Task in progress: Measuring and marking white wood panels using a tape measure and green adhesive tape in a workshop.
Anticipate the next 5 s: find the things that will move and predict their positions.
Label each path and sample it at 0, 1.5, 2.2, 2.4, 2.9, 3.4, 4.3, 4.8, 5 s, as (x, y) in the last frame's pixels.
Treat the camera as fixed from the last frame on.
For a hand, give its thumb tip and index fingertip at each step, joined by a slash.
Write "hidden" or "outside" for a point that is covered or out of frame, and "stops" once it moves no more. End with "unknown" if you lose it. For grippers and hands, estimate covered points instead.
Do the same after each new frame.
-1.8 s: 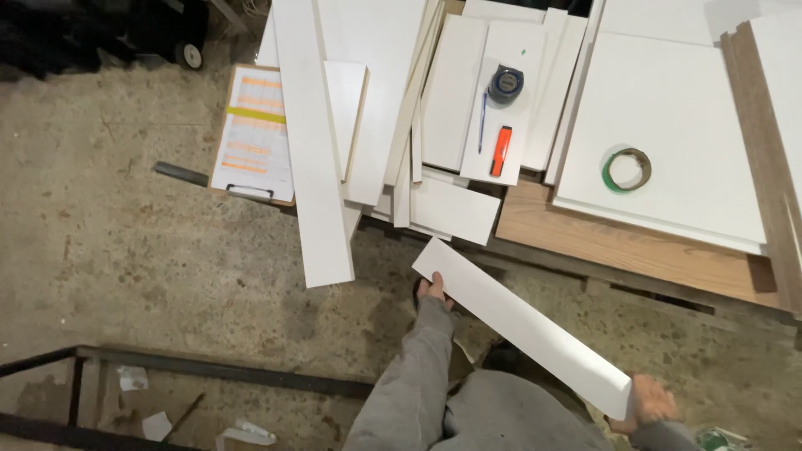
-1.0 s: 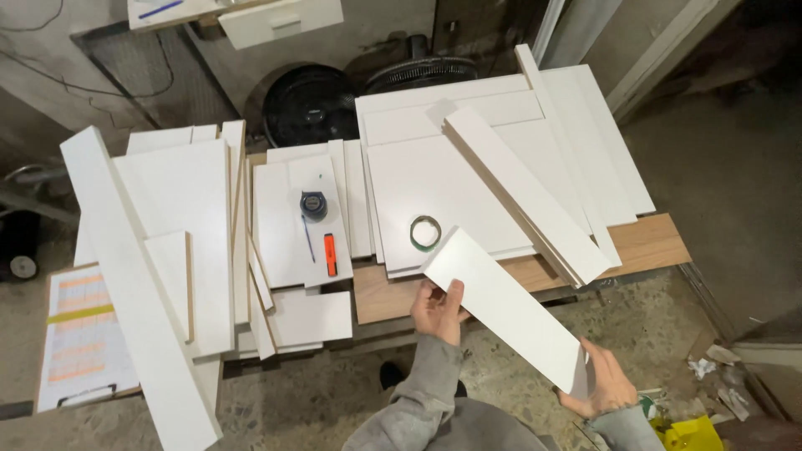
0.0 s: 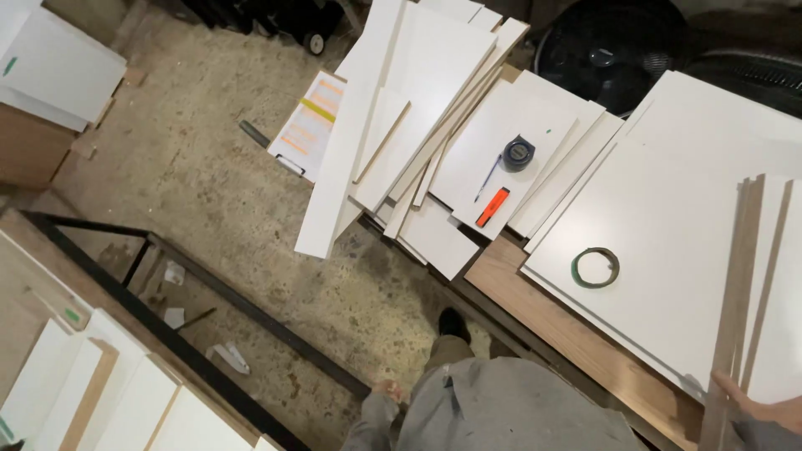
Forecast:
green tape roll: (595, 267) (595, 267) (595, 267) (598, 274) (545, 287) (592, 348) (622, 328) (634, 336) (632, 341)
left hand: (396, 386)/(394, 386) (365, 368)/(364, 367) (338, 333)/(340, 332) (338, 326)/(342, 324) (473, 279)/(481, 259) (602, 365)/(625, 321) (627, 369)/(623, 337) (648, 396)/(683, 382) (624, 373)/(664, 373)

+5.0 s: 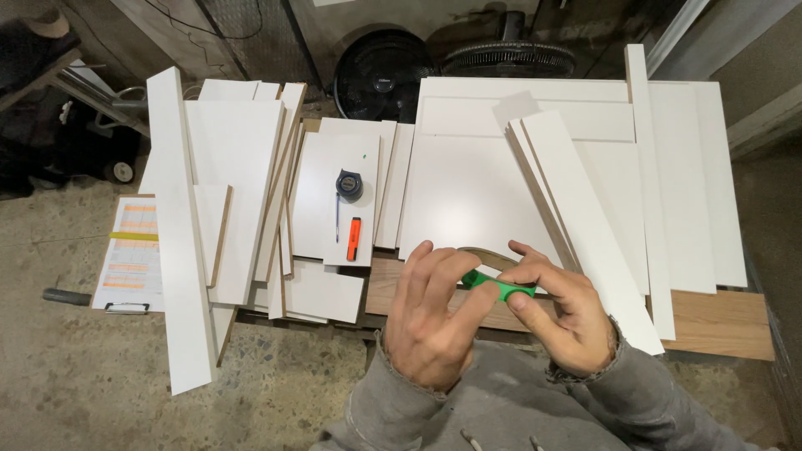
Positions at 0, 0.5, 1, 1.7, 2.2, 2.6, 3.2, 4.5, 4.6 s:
green tape roll: (497, 274) (511, 268) (527, 253) (524, 238) (517, 235) (507, 238) (514, 229) (384, 275) (365, 277)
small green tape scrap: hidden (488, 288) (474, 287) (485, 284) (449, 301) (483, 284) (481, 292) hidden hidden
left hand: (471, 301)/(489, 283) (480, 294)/(479, 292) (467, 294)/(460, 289) (484, 288)/(476, 283) (437, 298)/(455, 299) (472, 286)/(463, 272) (465, 297)/(463, 284) (313, 369)/(329, 337) (250, 364)/(257, 339)
right hand: (515, 297)/(503, 284) (541, 289)/(527, 279) (571, 280)/(551, 276) (543, 280)/(537, 261) (534, 278)/(528, 257) (509, 294)/(512, 244) (497, 281)/(510, 243) (348, 338)/(346, 303) (322, 348)/(321, 310)

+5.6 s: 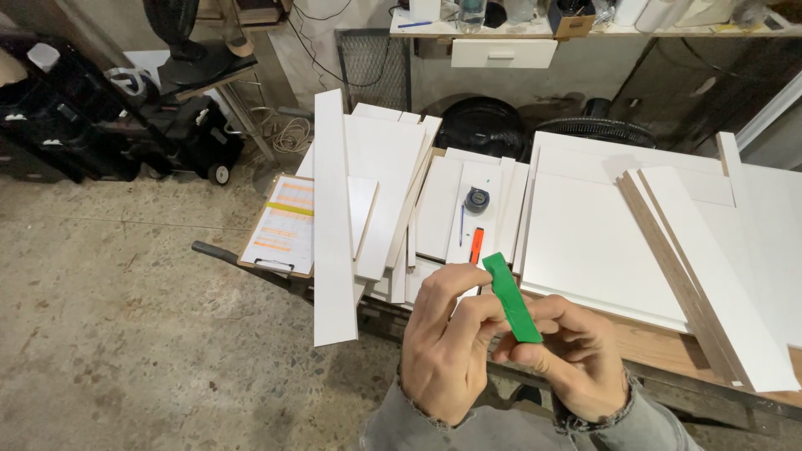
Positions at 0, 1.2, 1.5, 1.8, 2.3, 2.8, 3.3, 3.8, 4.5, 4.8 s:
green tape roll: (511, 298) (518, 315) (520, 315) (522, 322) (562, 366) (587, 364) (559, 362) (540, 331) (597, 336) (571, 340)
narrow white plank: (717, 276) (717, 276) (717, 276) (717, 276) (717, 276) (717, 276) (679, 273) (587, 284) (554, 296) (554, 296)
narrow white plank: hidden hidden hidden hidden hidden hidden hidden (697, 285) (665, 285) (605, 282)
left hand: (509, 316)/(501, 303) (503, 332)/(505, 324) (506, 328)/(497, 314) (505, 332)/(501, 322) (531, 367)/(544, 344) (559, 368)/(561, 349) (537, 369)/(533, 351) (524, 339)/(523, 321) (585, 329)/(581, 325) (564, 334)/(557, 330)
right hand: (520, 351)/(512, 322) (524, 368)/(519, 339) (525, 365)/(517, 336) (529, 372)/(519, 341) (564, 411)/(547, 380) (687, 314)/(730, 295) (669, 317)/(710, 299) (584, 312)/(623, 297) (651, 301)/(695, 281) (599, 297)/(644, 278)

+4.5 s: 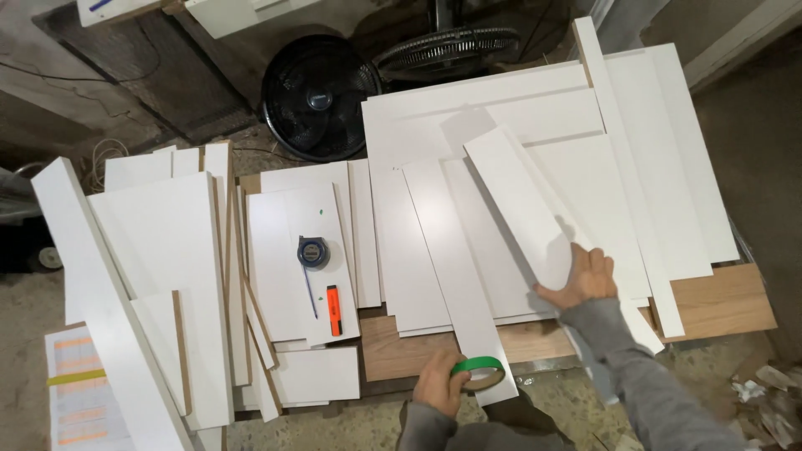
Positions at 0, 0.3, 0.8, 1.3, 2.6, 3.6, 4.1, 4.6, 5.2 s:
green tape roll: (477, 373) (458, 374) (445, 353) (463, 327) (454, 300) (452, 284) (444, 190) (457, 174) (459, 179)
narrow white plank: (551, 248) (495, 253) (493, 266) (497, 271) (497, 271) (497, 271) (497, 271) (497, 271) (515, 266)
narrow white plank: hidden (565, 242) (565, 242) (556, 231) (556, 257) (556, 257) (556, 257) (554, 246) (558, 250)
narrow white plank: hidden hidden hidden hidden (610, 240) (592, 254) (612, 236) (601, 223) (601, 223)
left hand: (463, 371)/(461, 362) (448, 372)/(443, 363) (431, 353)/(429, 342) (451, 327)/(447, 318) (440, 301)/(437, 292) (436, 285)/(434, 278) (436, 178)/(441, 183) (444, 158)/(446, 159) (448, 165)/(453, 178)
right hand: (534, 290)/(576, 249) (484, 293)/(525, 258) (476, 300)/(515, 265) (554, 280)/(592, 237) (594, 272)/(632, 245) (587, 294)/(622, 262) (565, 170)/(567, 131) (524, 157)/(514, 135) (522, 157)/(516, 138)

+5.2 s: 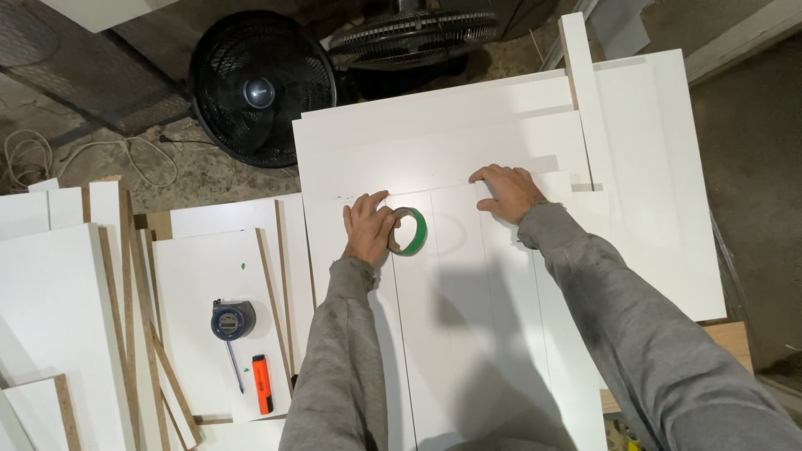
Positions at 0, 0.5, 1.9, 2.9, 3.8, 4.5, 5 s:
right hand: (480, 206)/(474, 180) (479, 208)/(474, 186) (519, 198)/(517, 174) (521, 203)/(518, 182) stops

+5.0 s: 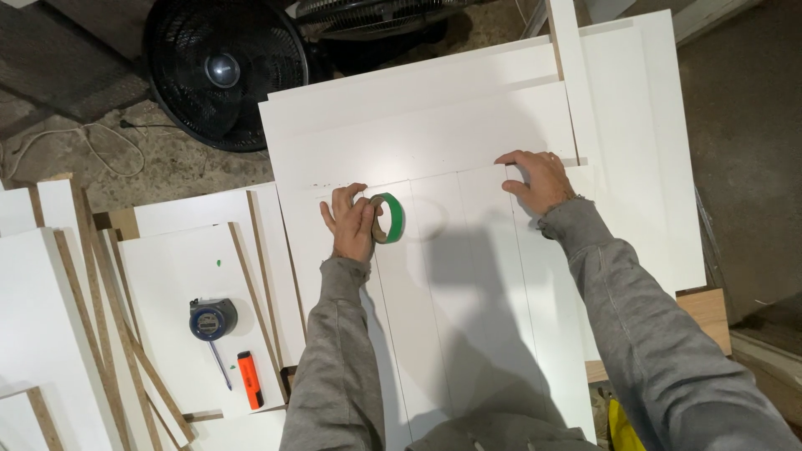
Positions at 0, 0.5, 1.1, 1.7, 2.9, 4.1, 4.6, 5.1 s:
green tape roll: (386, 218) (387, 218) (389, 219) (388, 220) (408, 226) outside outside outside
narrow white plank: (410, 313) (410, 313) (412, 315) (412, 311) (413, 373) stops
narrow white plank: (555, 298) (553, 298) (555, 298) (557, 290) (581, 334) stops
left hand: (370, 207)/(381, 218) (370, 207)/(381, 216) (370, 208)/(382, 218) (370, 210)/(383, 218) (389, 236)/(385, 220) outside outside outside
right hand: (505, 188)/(501, 166) (506, 186)/(504, 158) (510, 188)/(502, 166) (510, 182)/(502, 166) (512, 359)/(520, 326) outside outside outside

